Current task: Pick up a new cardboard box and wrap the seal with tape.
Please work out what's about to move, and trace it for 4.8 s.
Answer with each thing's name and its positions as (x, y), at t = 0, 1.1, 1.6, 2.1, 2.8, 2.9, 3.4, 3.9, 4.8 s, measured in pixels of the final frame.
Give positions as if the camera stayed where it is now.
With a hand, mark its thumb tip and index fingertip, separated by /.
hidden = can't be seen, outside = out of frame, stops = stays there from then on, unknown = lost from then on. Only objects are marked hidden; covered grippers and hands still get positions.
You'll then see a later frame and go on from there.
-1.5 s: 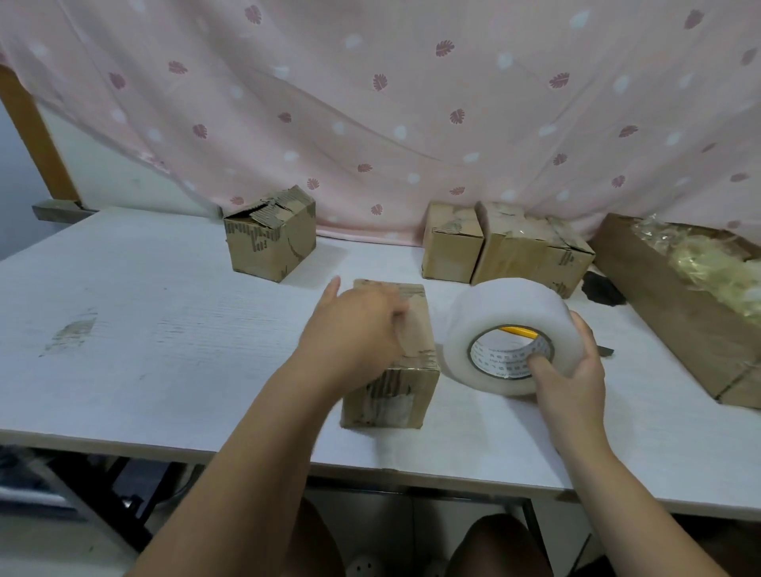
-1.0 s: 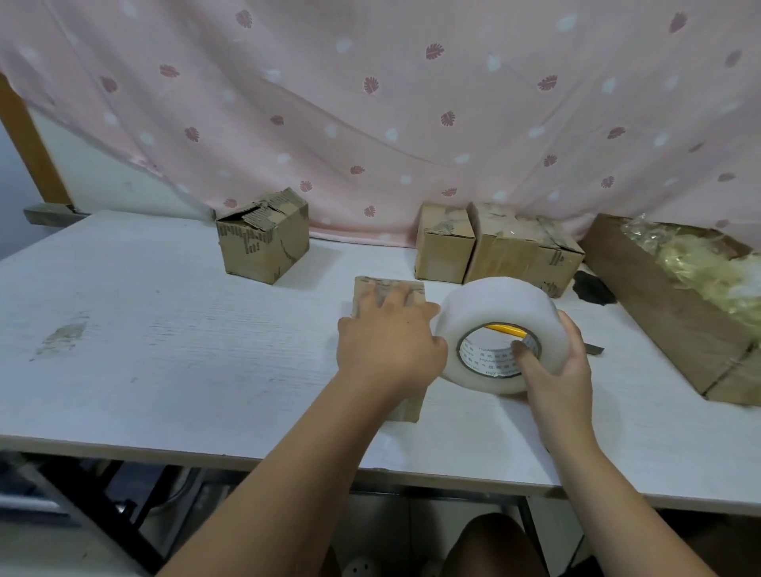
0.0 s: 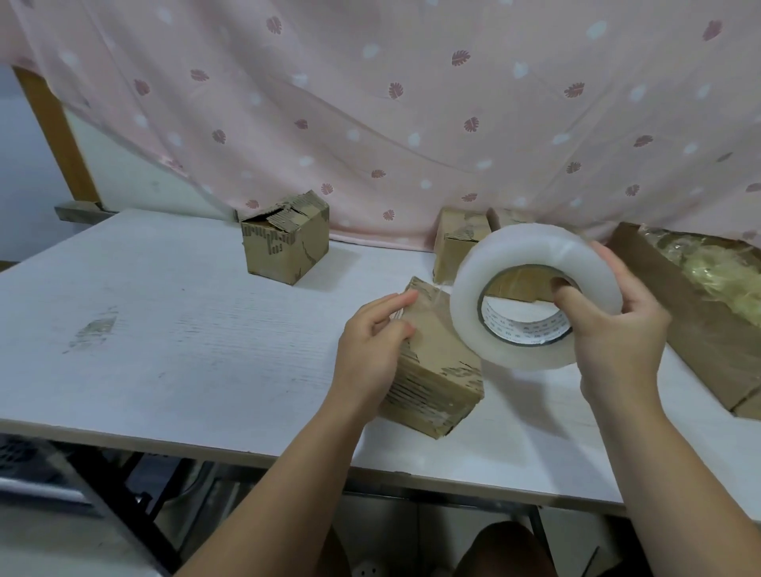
small taped cardboard box: (428, 360) (415, 351) (413, 348) (405, 343) (386, 352) stops
roll of clear packing tape: (535, 297) (563, 318) (588, 304) (528, 311) (492, 289) (491, 289) (478, 280) (475, 276) (523, 346)
left hand: (407, 322)/(425, 287) (449, 324)/(436, 251) (448, 323)/(440, 296) (394, 305)/(384, 258) (354, 319)/(357, 281) (358, 313)/(360, 266) (404, 312)/(380, 291) (423, 331)/(366, 263) (372, 301)/(367, 265)
right hand: (556, 287)/(580, 237) (543, 344)/(551, 330) (594, 312)/(617, 285) (531, 324)/(543, 303) (474, 316)/(518, 284) (469, 316)/(513, 288) (471, 307)/(489, 289) (486, 291)/(514, 264) (538, 359)/(566, 324)

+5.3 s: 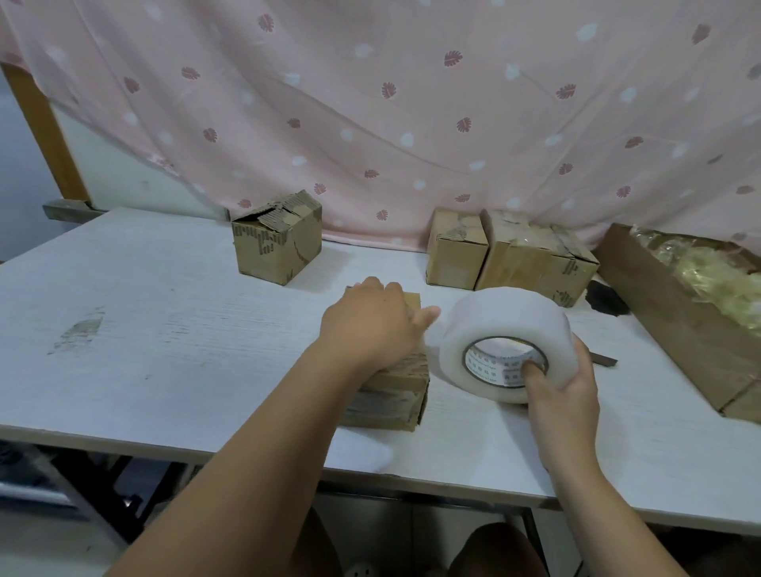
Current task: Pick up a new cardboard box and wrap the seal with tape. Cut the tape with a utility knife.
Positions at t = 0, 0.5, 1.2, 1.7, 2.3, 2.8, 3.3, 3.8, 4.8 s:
small taped cardboard box: (386, 362) (385, 358) (406, 347) (390, 360) stops
roll of clear packing tape: (508, 345) (510, 344) (487, 266) (433, 256) (488, 301) (507, 325) stops
yellow utility knife: (555, 345) (555, 345) (555, 345) (555, 345) (555, 345) (555, 345) (555, 345) (548, 346) (522, 281)
left hand: (430, 303)/(392, 310) (424, 324)/(415, 307) (384, 297)/(378, 273) (360, 290)/(381, 300) (371, 289)/(383, 279) (365, 291)/(385, 281) (399, 302)/(385, 279) stops
right hand: (524, 360)/(556, 322) (521, 346)/(542, 326) (479, 290)/(498, 278) (434, 282)/(429, 287) (486, 324)/(486, 323) (509, 333)/(522, 332) (515, 351)/(537, 317) (536, 345)/(530, 351) (461, 255)/(481, 249)

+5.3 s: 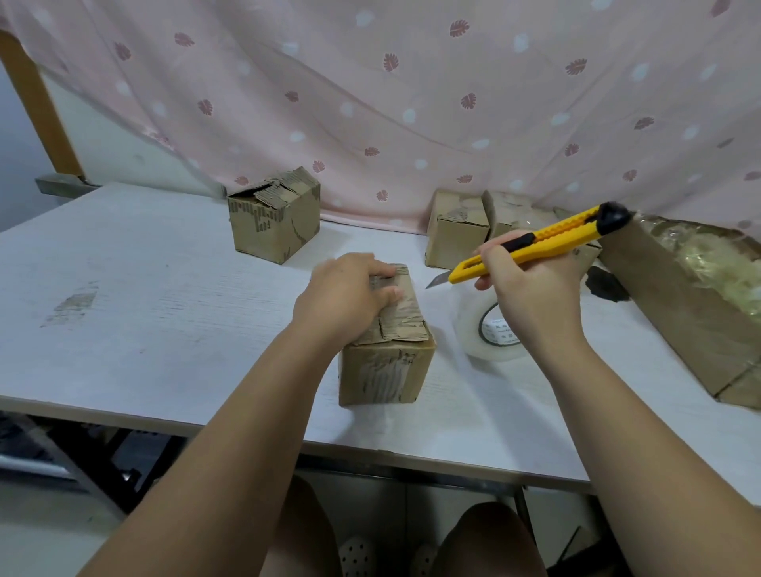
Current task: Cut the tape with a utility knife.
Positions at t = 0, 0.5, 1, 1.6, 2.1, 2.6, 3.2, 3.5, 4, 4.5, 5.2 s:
yellow utility knife: (530, 246) (520, 251) (519, 254) (524, 257) (527, 256) (510, 262) (520, 258) (541, 254) (621, 238) (587, 347) (563, 346)
left hand: (400, 282)/(398, 261) (423, 300)/(405, 275) (408, 301)/(412, 281) (427, 292)/(413, 270) (436, 292)/(414, 265) (439, 294)/(416, 252) (441, 293)/(416, 254) (451, 292)/(410, 255) (453, 289)/(405, 269) (451, 287)/(404, 294) (450, 288)/(403, 294)
right hand: (489, 242)/(480, 258) (476, 248)/(469, 261) (475, 251)/(468, 263) (479, 250)/(475, 262) (482, 250)/(477, 262) (461, 259)/(458, 267) (474, 248)/(471, 266) (495, 244)/(487, 268) (577, 199)/(589, 180) (555, 337)/(572, 335) (620, 313)/(621, 300)

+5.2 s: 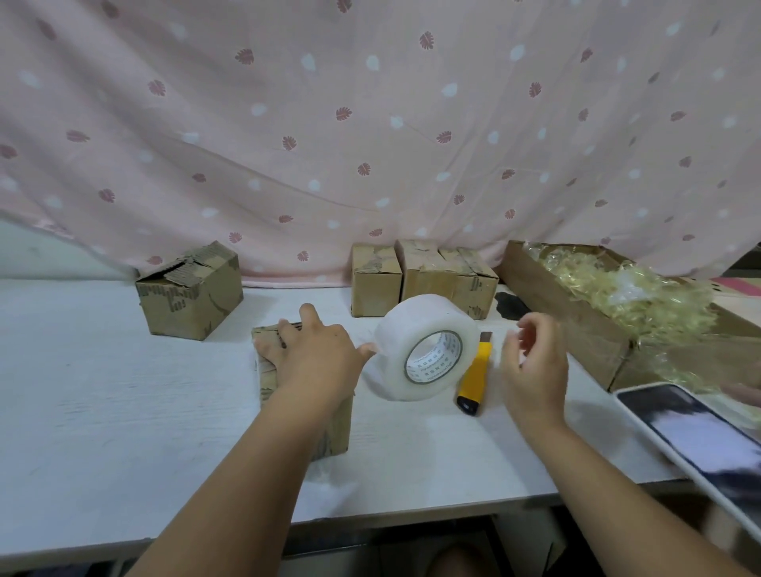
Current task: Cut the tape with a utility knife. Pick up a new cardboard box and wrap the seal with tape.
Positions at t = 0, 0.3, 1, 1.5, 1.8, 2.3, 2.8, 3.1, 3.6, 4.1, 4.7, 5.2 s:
small taped cardboard box: (304, 393) (304, 393) (304, 393) (306, 407) (309, 409) (304, 398) (304, 338) (285, 371) (301, 361) (322, 301) (332, 276) (335, 273)
roll of clear packing tape: (423, 347) (427, 342) (418, 344) (434, 342) (427, 339) (435, 341) (440, 340) (440, 340) (436, 341) (410, 312) (404, 301) (405, 300)
left hand: (368, 338)/(328, 351) (369, 338)/(329, 347) (364, 345)/(331, 345) (347, 344)/(345, 331) (350, 337)/(308, 315) (330, 371)/(305, 310) (298, 298)/(265, 281) (304, 299)/(285, 305) (316, 380)/(309, 328) (338, 308)/(327, 276) (331, 295)/(329, 253) (325, 299)/(295, 261)
right hand: (513, 335)/(512, 324) (359, 379)/(384, 315) (366, 372)/(366, 345) (383, 349)/(378, 344) (372, 355)/(370, 349) (383, 351)/(378, 346) (390, 349)/(385, 342) (388, 350)/(383, 343) (385, 351)/(379, 343) (365, 313)/(361, 305) (364, 302)/(361, 295) (365, 303)/(362, 296)

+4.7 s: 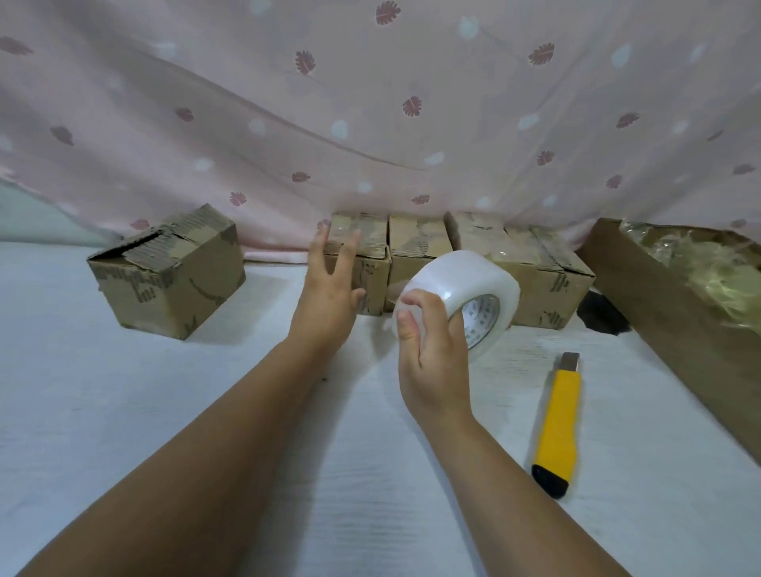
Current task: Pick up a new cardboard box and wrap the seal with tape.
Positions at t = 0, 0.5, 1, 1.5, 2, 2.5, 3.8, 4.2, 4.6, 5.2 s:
small taped cardboard box: (358, 263) (362, 257) (367, 260) (367, 260) (367, 260) (367, 256) (332, 388) (322, 482) stops
roll of clear packing tape: (459, 307) (460, 306) (461, 307) (453, 311) (447, 311) (461, 308) (490, 368) (529, 363) (539, 353) (553, 384)
left hand: (356, 285)/(355, 229) (348, 288)/(312, 235) (332, 286)/(313, 250) (254, 308)/(272, 278) (245, 276)/(232, 231) (390, 264)/(389, 233) (378, 381)/(359, 345) (378, 286)/(379, 322) (401, 312)/(347, 268) (406, 318)/(376, 300)
right hand: (402, 309)/(398, 295) (403, 311)/(398, 296) (402, 313)/(398, 297) (388, 320)/(388, 306) (376, 325)/(379, 307) (399, 312)/(398, 301) (390, 357)/(389, 332) (400, 368)/(383, 330) (415, 352)/(396, 331) (404, 378)/(428, 321)

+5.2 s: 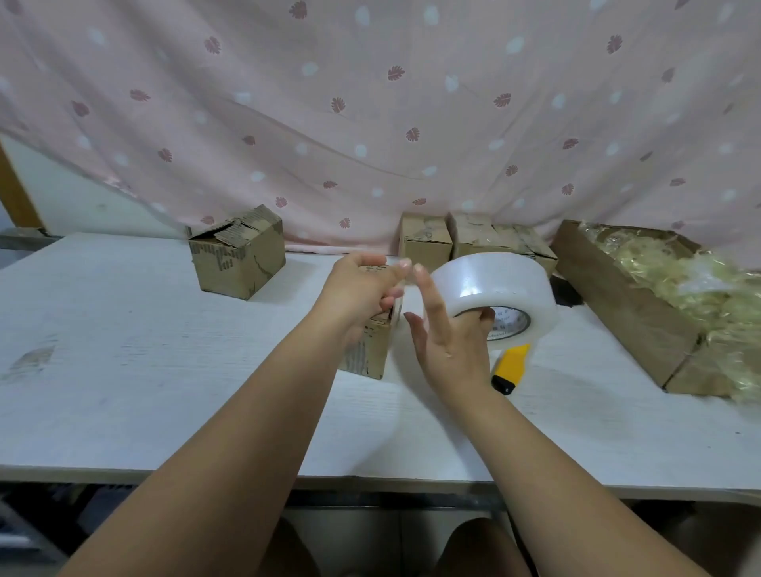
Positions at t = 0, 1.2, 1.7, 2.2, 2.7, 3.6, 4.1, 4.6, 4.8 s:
roll of clear packing tape: (491, 300) (476, 332) (459, 345) (458, 315) (457, 334) (442, 338) stops
left hand: (406, 268)/(387, 261) (402, 282)/(418, 253) (394, 284)/(412, 267) (352, 263)/(350, 234) (329, 263)/(330, 239) (320, 291)/(318, 278) (356, 274)/(367, 271) (403, 350)/(384, 302) (402, 348)/(387, 298)
right hand: (405, 309)/(417, 259) (461, 350)/(487, 300) (465, 371)/(498, 315) (500, 321)/(499, 253) (488, 326)/(468, 266) (470, 330)/(446, 276) (463, 328)/(442, 274) (458, 339)/(494, 280) (446, 352)/(476, 317)

